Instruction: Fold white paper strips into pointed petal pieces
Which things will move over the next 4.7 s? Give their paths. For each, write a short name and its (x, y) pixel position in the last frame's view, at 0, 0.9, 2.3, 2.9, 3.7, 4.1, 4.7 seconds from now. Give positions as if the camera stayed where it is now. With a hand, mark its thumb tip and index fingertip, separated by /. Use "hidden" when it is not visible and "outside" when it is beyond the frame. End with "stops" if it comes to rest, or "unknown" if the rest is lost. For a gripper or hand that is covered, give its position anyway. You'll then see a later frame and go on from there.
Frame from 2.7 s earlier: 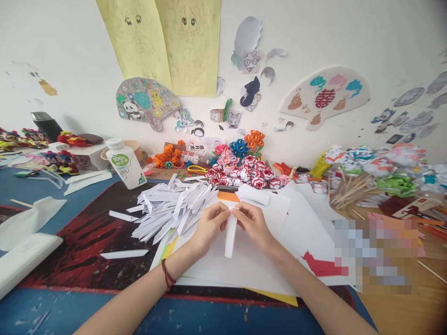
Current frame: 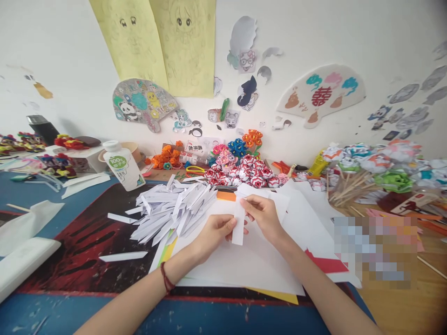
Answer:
white folded paper strip: (239, 222) (237, 229) (237, 228) (233, 228) (244, 211) (245, 207) (229, 224)
left hand: (241, 217)/(249, 231) (237, 215)/(236, 222) (235, 215)/(232, 226) (232, 214)/(230, 224) (235, 221)/(234, 228) (229, 214)/(230, 222) (229, 213)/(232, 224)
right hand: (243, 201)/(242, 209) (238, 206)/(239, 216) (235, 210)/(239, 220) (236, 207)/(242, 220) (252, 195)/(258, 209) (255, 192)/(261, 206) (231, 210)/(234, 218)

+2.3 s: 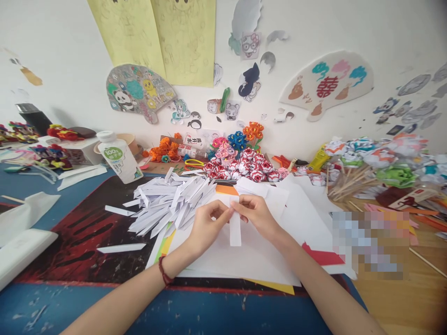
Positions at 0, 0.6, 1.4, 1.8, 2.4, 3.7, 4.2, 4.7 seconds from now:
white folded paper strip: (235, 221) (232, 221) (243, 204) (244, 201) (227, 217) (245, 198) (243, 205) (239, 204)
left hand: (233, 208)/(230, 219) (230, 207)/(229, 217) (233, 214)/(233, 221) (228, 207)/(229, 215) (228, 206)/(230, 217) (223, 214)/(226, 221) (240, 225)/(236, 206) (233, 218)/(235, 206)
right hand: (234, 204)/(238, 213) (235, 200)/(241, 213) (252, 188)/(257, 203) (255, 185)/(260, 200) (230, 203)/(233, 211) (256, 184)/(257, 189) (247, 192)/(250, 198) (244, 190)/(241, 195)

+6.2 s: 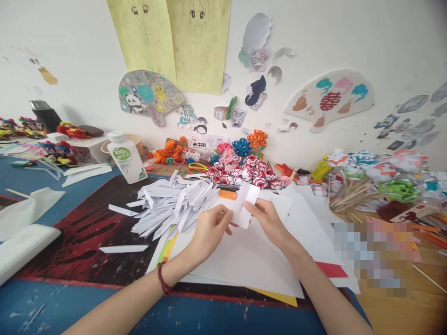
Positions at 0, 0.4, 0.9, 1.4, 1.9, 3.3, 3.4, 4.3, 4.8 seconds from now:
white folded paper strip: (244, 206) (238, 214) (231, 222) (232, 222) (232, 223) (239, 226) stops
left hand: (233, 212)/(234, 222) (229, 210)/(228, 215) (222, 208)/(221, 205) (223, 212)/(230, 207) (228, 202)/(226, 206) (234, 209)/(230, 214) stops
right hand: (246, 202)/(245, 212) (236, 212)/(234, 218) (230, 219)/(231, 228) (230, 216)/(235, 226) (230, 219)/(234, 230) (233, 218)/(248, 228) (233, 218)/(246, 228) (231, 217)/(242, 229) (234, 216)/(236, 227)

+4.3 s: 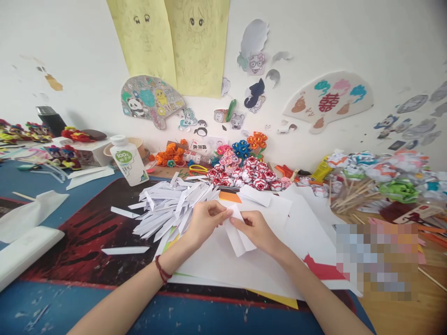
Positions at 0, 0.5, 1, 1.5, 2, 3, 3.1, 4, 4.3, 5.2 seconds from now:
white folded paper strip: (238, 230) (240, 230) (240, 231) (240, 231) (241, 228) (239, 212) (238, 205) (243, 198) (244, 199) (241, 200)
left hand: (234, 210)/(227, 217) (233, 210)/(230, 215) (232, 211)/(229, 216) (231, 209)/(228, 219) (232, 210)/(229, 221) (226, 202)/(223, 206) (224, 200)/(221, 203) (233, 220)/(231, 214) (229, 220)/(235, 220) (233, 217)/(232, 215)
right hand: (231, 219)/(242, 230) (234, 217)/(236, 228) (234, 219)/(238, 230) (234, 218)/(236, 230) (236, 215)/(236, 227) (238, 213)/(235, 209) (241, 209)/(240, 212) (238, 212)/(241, 219) (241, 212)/(245, 219) (237, 219)/(237, 222)

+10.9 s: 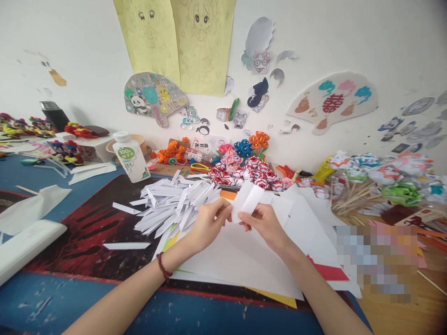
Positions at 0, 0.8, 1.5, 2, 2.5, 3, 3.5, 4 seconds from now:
white folded paper strip: (247, 202) (244, 209) (240, 217) (237, 225) (241, 224) (244, 212) (246, 211) (244, 214)
left hand: (232, 208)/(232, 218) (237, 229)/(232, 233) (230, 207)/(228, 210) (227, 209)/(227, 214) (228, 215)/(231, 216) (227, 207)/(229, 203) (235, 206)/(231, 201) (238, 210)/(230, 217)
right hand: (238, 213)/(238, 218) (240, 225)/(240, 225) (240, 233)/(240, 234) (233, 220)/(234, 225) unknown

